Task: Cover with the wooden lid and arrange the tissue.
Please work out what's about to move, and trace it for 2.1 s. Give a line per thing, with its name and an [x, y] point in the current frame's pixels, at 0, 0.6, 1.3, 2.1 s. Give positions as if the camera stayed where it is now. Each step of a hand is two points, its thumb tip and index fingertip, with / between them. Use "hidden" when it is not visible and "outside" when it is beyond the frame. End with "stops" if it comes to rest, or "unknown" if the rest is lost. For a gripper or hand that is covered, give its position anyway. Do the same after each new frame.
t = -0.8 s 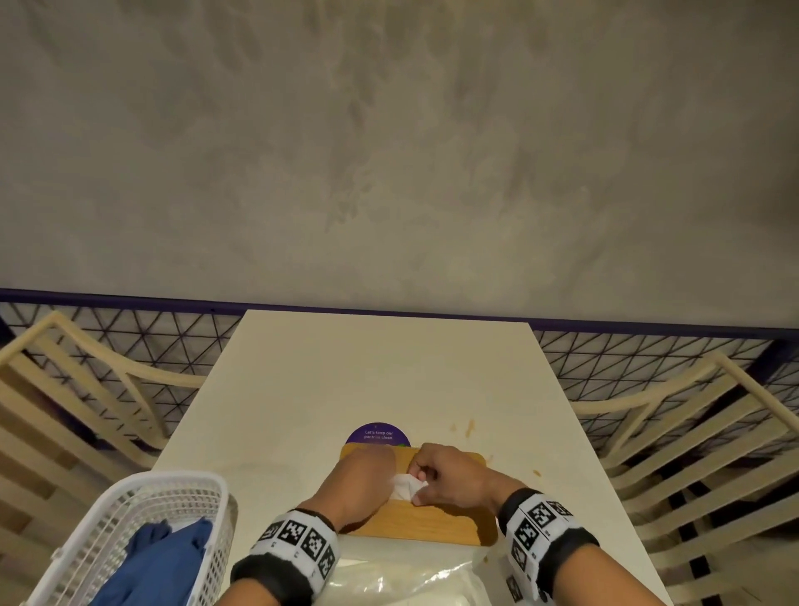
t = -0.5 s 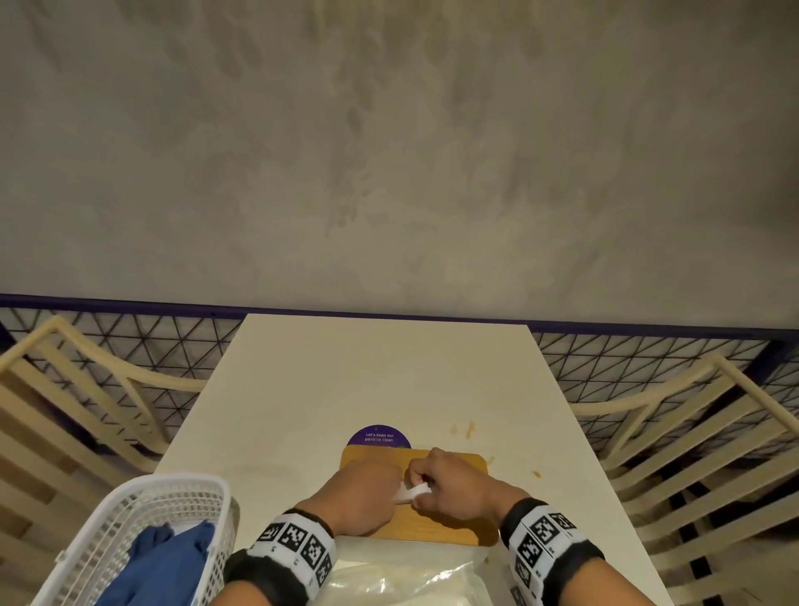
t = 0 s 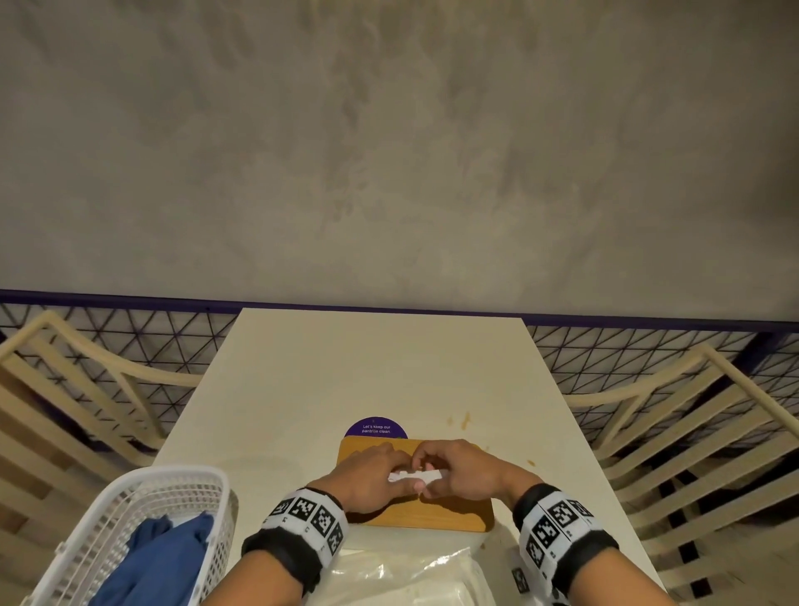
white tissue: [416, 476] [412, 477] [408, 466] [412, 459]
left hand: [424, 484]/[414, 473] [392, 489]/[386, 472] [367, 462]/[363, 455] [356, 452]/[351, 443]
right hand: [420, 494]/[412, 473] [440, 487]/[430, 477] [452, 486]/[454, 473] [466, 475]/[477, 462]

